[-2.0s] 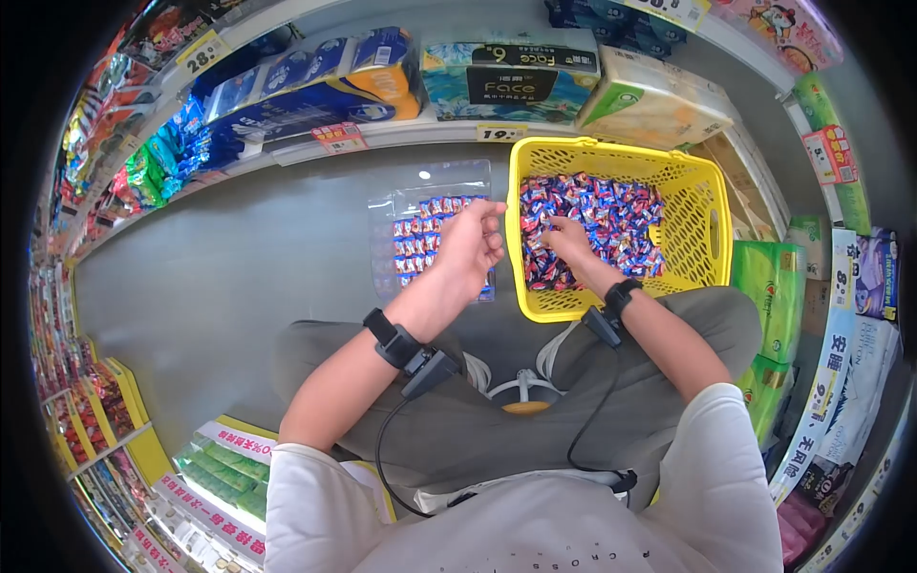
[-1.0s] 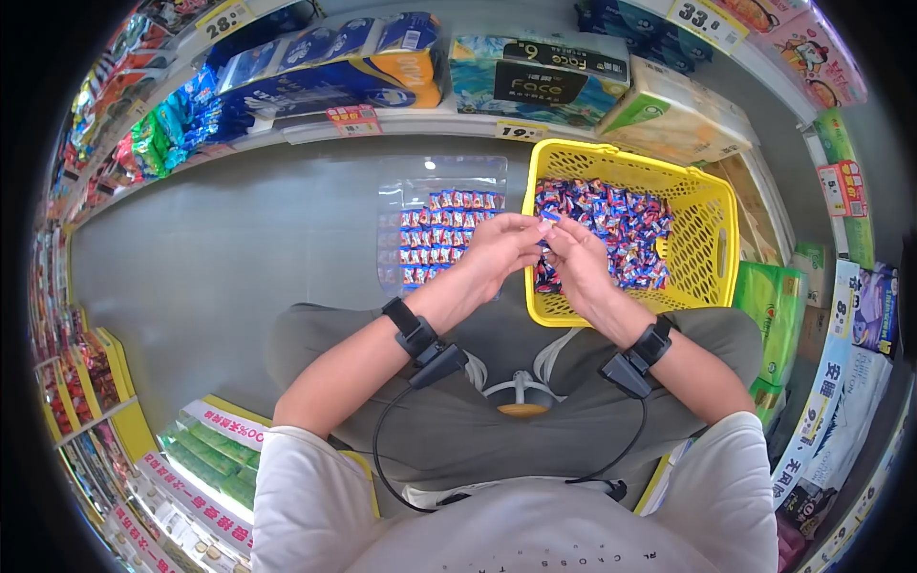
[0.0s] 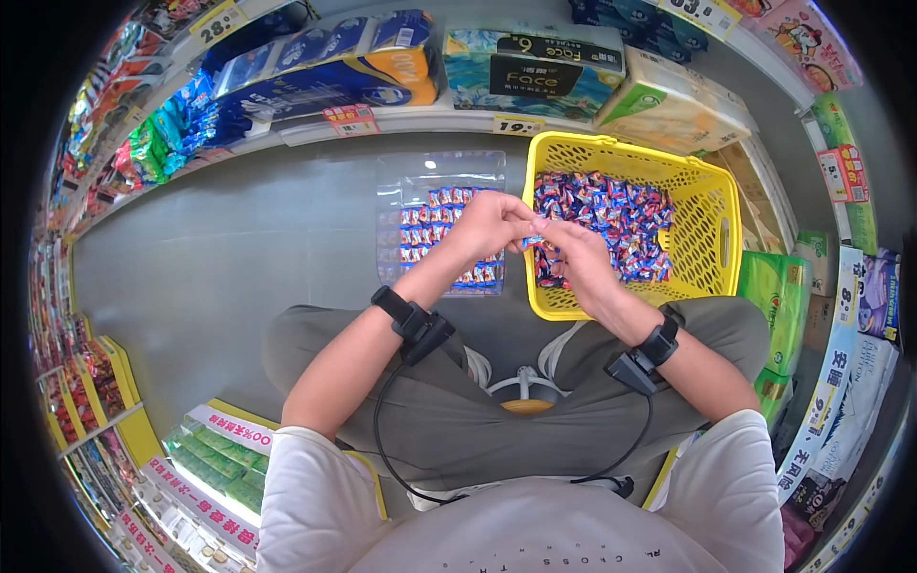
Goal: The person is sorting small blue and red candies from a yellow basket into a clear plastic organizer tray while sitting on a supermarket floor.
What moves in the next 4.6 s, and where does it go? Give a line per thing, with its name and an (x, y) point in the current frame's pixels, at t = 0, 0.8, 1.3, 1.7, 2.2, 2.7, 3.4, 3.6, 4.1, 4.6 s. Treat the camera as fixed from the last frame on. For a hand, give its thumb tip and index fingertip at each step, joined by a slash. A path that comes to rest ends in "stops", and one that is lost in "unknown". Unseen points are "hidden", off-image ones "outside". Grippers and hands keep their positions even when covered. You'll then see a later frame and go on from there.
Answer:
small blue and red candy: (534, 235) (548, 227) (542, 216) (431, 206) (420, 201) stops
left hand: (538, 225)/(536, 220) (536, 229)/(538, 233) (528, 223)/(528, 226) (429, 200)/(430, 201) (414, 206)/(417, 211) (425, 201)/(420, 210) (506, 199)/(507, 199) (528, 222)/(526, 226) (524, 200)/(527, 203) (523, 208)/(528, 209)
right hand: (543, 222)/(536, 227) (562, 218)/(557, 219) (560, 220)/(554, 219) (548, 235)/(547, 230) (552, 239)/(549, 238) (552, 238)/(549, 238) (552, 243)/(547, 233) (560, 246)/(555, 235) (540, 241)/(553, 232) (554, 236)/(554, 226)

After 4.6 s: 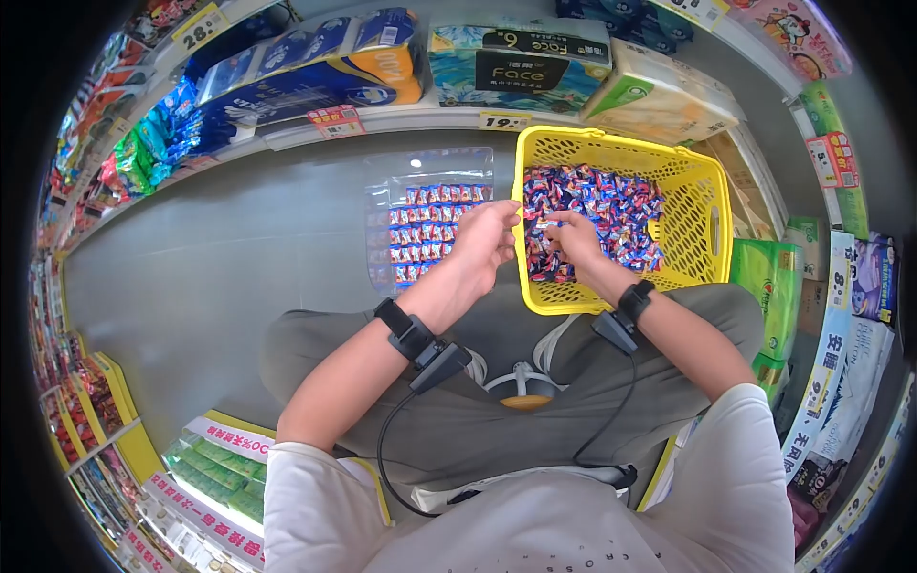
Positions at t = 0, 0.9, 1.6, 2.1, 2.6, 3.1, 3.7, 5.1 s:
small blue and red candy: (550, 223) (534, 215) (398, 198) (400, 198) (401, 192) (403, 191) (404, 199) (404, 199)
left hand: (514, 204)/(518, 204) (524, 222)/(522, 226) (400, 208)/(403, 203) (400, 208)/(404, 207) (414, 205)/(402, 193) (427, 212)/(408, 191) (473, 182)/(475, 180) (530, 215)/(534, 211)
right hand: (545, 230)/(544, 221) (546, 210)/(543, 207) (540, 237)/(540, 229) (537, 241)/(536, 238) (538, 242)/(536, 238) (536, 240)/(535, 240) (538, 237)/(538, 229) (539, 227)/(549, 230)

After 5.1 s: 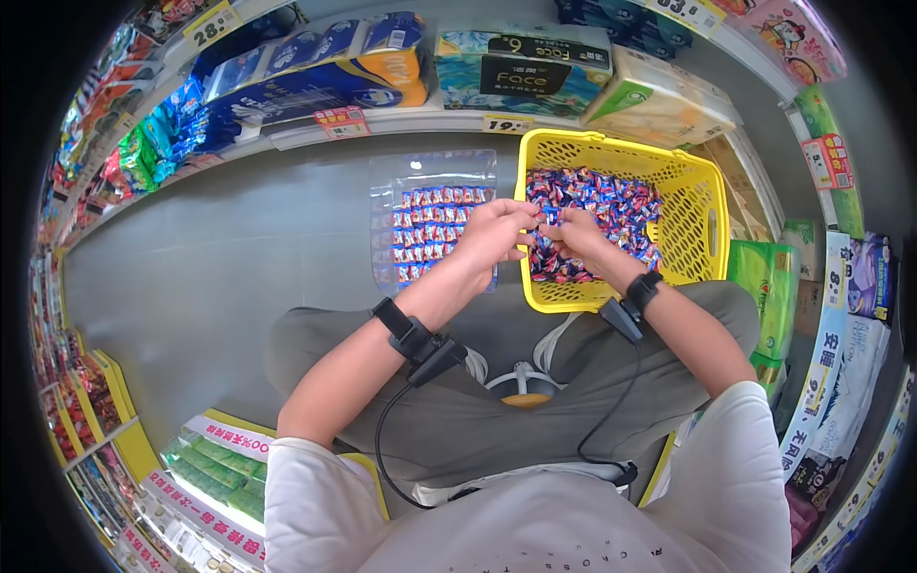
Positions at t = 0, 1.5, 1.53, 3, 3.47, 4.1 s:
small blue and red candy: (549, 216) (520, 224) (520, 224) (472, 199) (405, 201) (396, 199)
left hand: (533, 215)/(537, 211) (522, 201)/(513, 217) (522, 201)/(513, 217) (472, 210)/(478, 212) (406, 209)/(413, 207) (399, 211)/(405, 210)
right hand: (541, 227)/(550, 230) (528, 224)/(534, 239) (529, 222)/(534, 236) (545, 215)/(545, 214) (543, 224)/(541, 220) (542, 226)/(539, 225)

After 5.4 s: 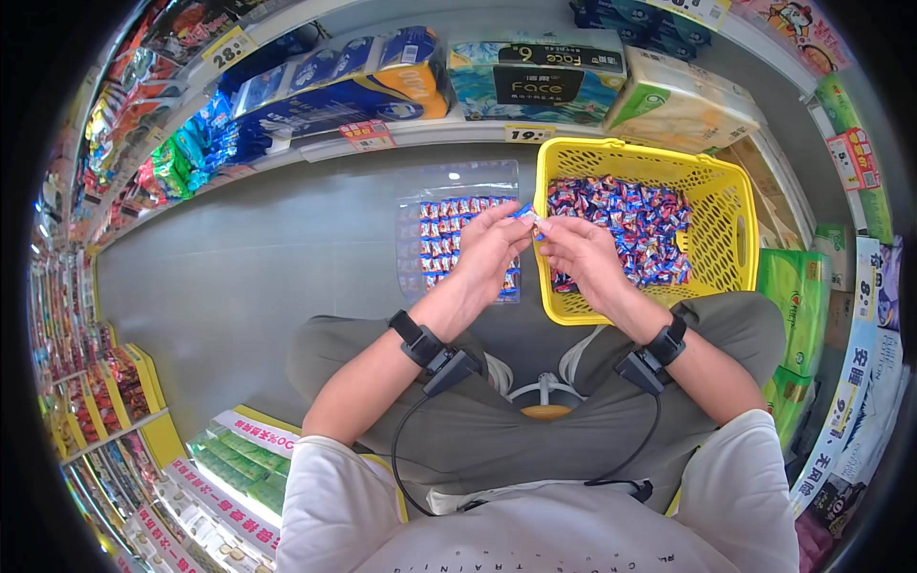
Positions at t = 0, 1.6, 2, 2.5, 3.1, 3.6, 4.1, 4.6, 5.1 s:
small blue and red candy: (527, 218) (505, 197) (504, 190) stops
left hand: (525, 211)/(524, 205) (502, 205)/(502, 211) (504, 198)/(501, 203) (510, 195)/(502, 185) (511, 193)/(503, 184) (543, 197)/(545, 197) (532, 201)/(532, 205) (564, 242)/(554, 227) (547, 221)/(549, 223)
right hand: (555, 217)/(549, 220) (575, 228)/(571, 221) (574, 232)/(569, 226) (574, 236)/(569, 229) (576, 237)/(571, 229) (576, 240)/(566, 237) (563, 255)/(563, 236) (561, 214)/(547, 219) (563, 204)/(559, 218)

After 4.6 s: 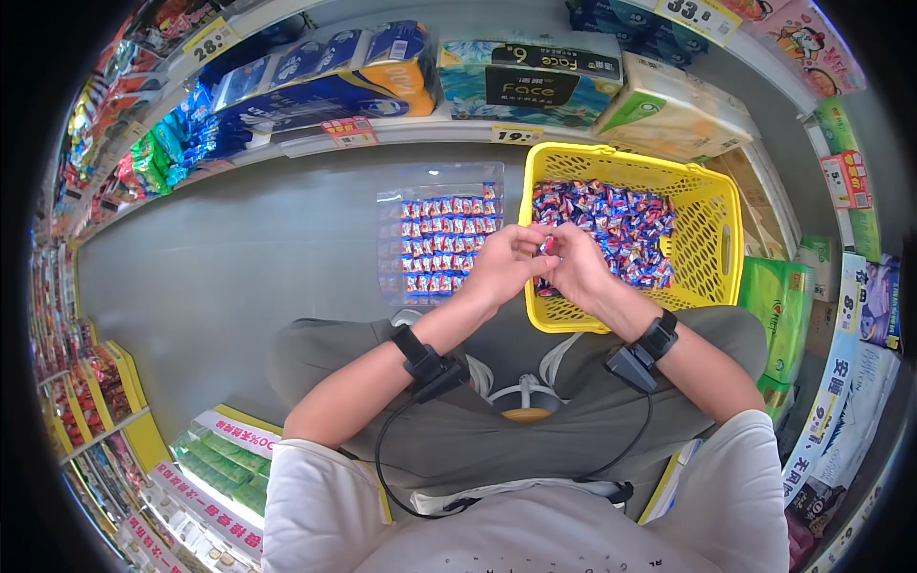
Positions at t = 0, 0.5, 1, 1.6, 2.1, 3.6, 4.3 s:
small blue and red candy: (547, 245) (546, 233) (534, 234) (477, 197) stops
left hand: (551, 253)/(541, 237) (535, 231)/(537, 233) (522, 238)/(523, 241) (475, 209)/(470, 208) (479, 210)/(475, 210) (525, 228)/(521, 231) (517, 219)/(518, 221)
right hand: (549, 224)/(534, 227) (552, 214)/(547, 228) (549, 220)/(546, 229) (558, 239)/(554, 245) (557, 247)/(549, 253) (554, 211)/(555, 193) (547, 216)/(554, 212)

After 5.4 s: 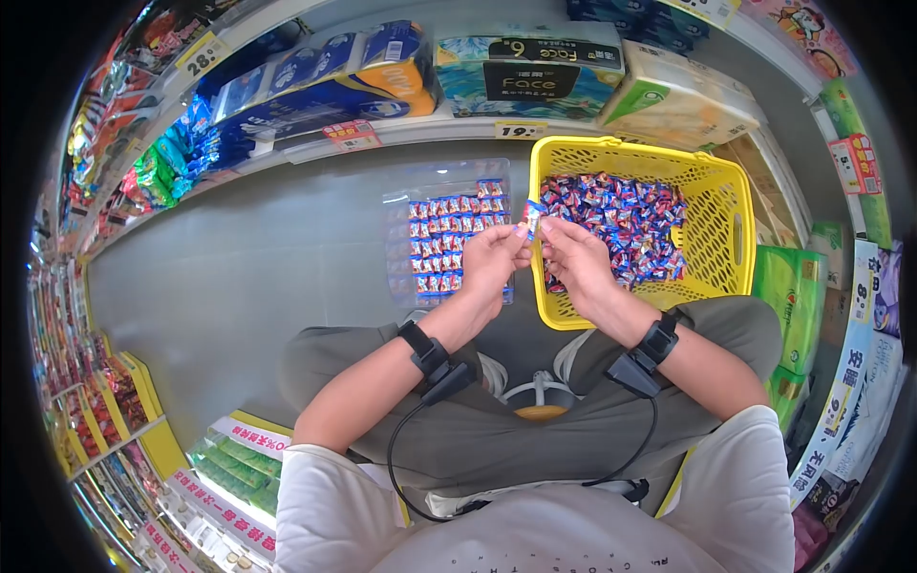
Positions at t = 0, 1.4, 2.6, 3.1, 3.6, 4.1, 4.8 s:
small blue and red candy: (532, 218) (471, 189) stops
small blue and red candy: hidden hidden (558, 239) (536, 222) (543, 237) (544, 229) (452, 192)
left hand: (524, 225)/(527, 230) (478, 183)/(486, 196) (520, 216)/(527, 222) (538, 217)/(539, 223) (534, 221)/(534, 223) (535, 235)/(537, 235) (449, 192)/(445, 196)
right hand: (551, 223)/(546, 220) (561, 241)/(560, 241) (565, 231)/(566, 231) (554, 224)/(546, 223) (550, 223)/(540, 229) (555, 220)/(551, 225) (561, 239)/(557, 236)

